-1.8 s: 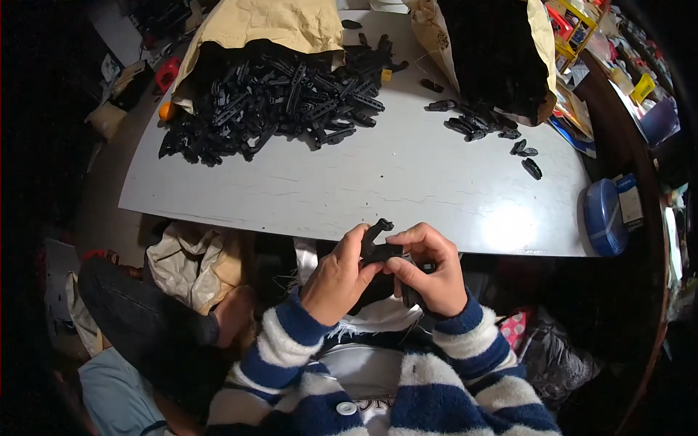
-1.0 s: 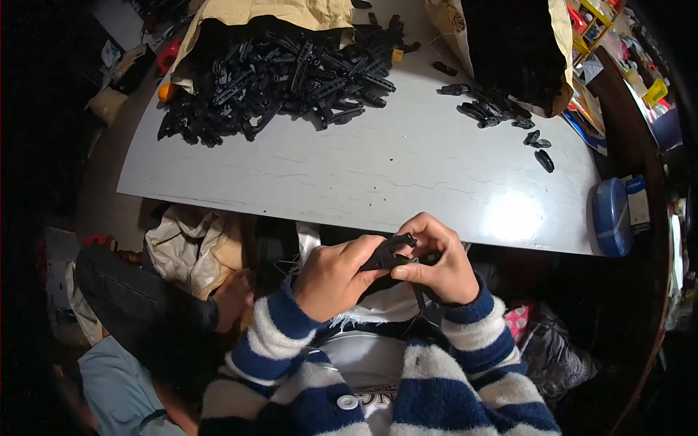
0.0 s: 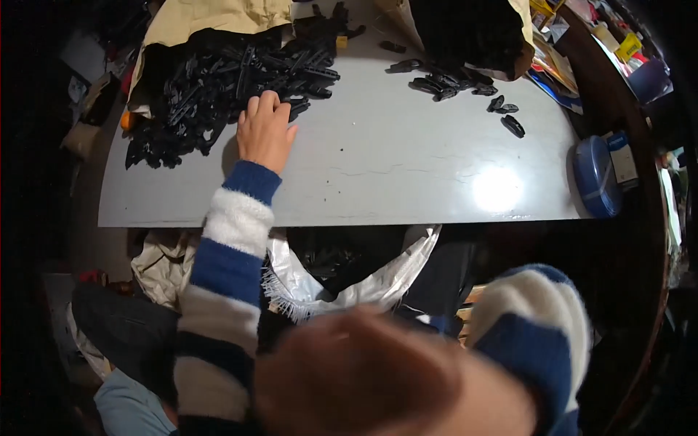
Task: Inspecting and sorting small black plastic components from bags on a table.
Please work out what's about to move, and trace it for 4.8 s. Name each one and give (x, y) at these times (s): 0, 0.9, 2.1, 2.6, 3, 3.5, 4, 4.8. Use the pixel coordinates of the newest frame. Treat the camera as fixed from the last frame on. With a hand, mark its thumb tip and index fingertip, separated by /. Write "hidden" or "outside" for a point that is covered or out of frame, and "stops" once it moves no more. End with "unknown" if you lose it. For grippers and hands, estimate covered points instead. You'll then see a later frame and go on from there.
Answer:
short black plastic clip part: (513, 125) (452, 145) hidden hidden hidden hidden hidden hidden
long black plastic clip part: hidden hidden hidden hidden hidden hidden (306, 196) (346, 233)
long black plastic clip part: hidden hidden hidden hidden (281, 139) (277, 154) (268, 157) (268, 157)
short black plastic clip part: hidden hidden hidden hidden (400, 139) (385, 137) (350, 202) (373, 230)
short black plastic clip part: hidden hidden hidden hidden (361, 118) (346, 120) stops
left hand: (288, 123)/(284, 107) (303, 182)/(303, 169) (289, 147)/(281, 123) (277, 126)/(271, 115) (273, 157)/(266, 137) (268, 169)/(272, 163) (319, 219)/(299, 191) (346, 254)/(336, 227)
right hand: (363, 359)/(337, 345) (449, 154)/(446, 134) (458, 140)/(459, 126) (490, 110)/(486, 91) (424, 140)/(416, 129) (394, 143)/(397, 135) (337, 210)/(346, 198) (344, 237)/(358, 227)

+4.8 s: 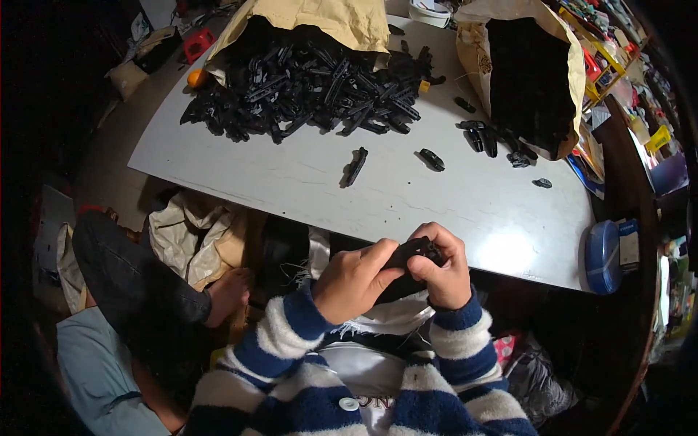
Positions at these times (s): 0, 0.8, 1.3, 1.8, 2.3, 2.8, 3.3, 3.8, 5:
long black plastic clip part: (356, 166) (363, 173) (398, 220) hidden hidden hidden hidden hidden hidden
short black plastic clip part: (432, 159) (404, 200) (418, 232) hidden hidden hidden hidden hidden hidden
long black plastic clip part: hidden hidden hidden hidden (379, 171) (375, 192) (405, 214) (409, 224) hidden
short black plastic clip part: hidden hidden hidden hidden hidden (432, 179) (419, 223) (423, 239) hidden
long black plastic clip part: hidden hidden hidden (386, 126) (386, 126) (386, 126) (386, 126) (386, 126) (393, 157)
short black plastic clip part: hidden hidden hidden hidden (445, 151) (421, 156) stops
short black plastic clip part: hidden hidden hidden hidden (480, 144) (469, 157) stops
left hand: (399, 269)/(397, 244) (359, 182)/(354, 172) (393, 242)/(389, 212) (348, 157)/(357, 145) (369, 166)/(378, 160) (380, 195)/(380, 189) (405, 237)/(398, 206) (407, 249)/(403, 216) (384, 167)/(385, 152)
right hand: (407, 253)/(417, 249) (413, 209)/(415, 201) (406, 227)/(416, 217) (433, 205)/(438, 184) (447, 159)/(445, 142) (438, 191)/(436, 179) (415, 228)/(417, 217) (424, 239)/(432, 229) (454, 202)/(461, 193)

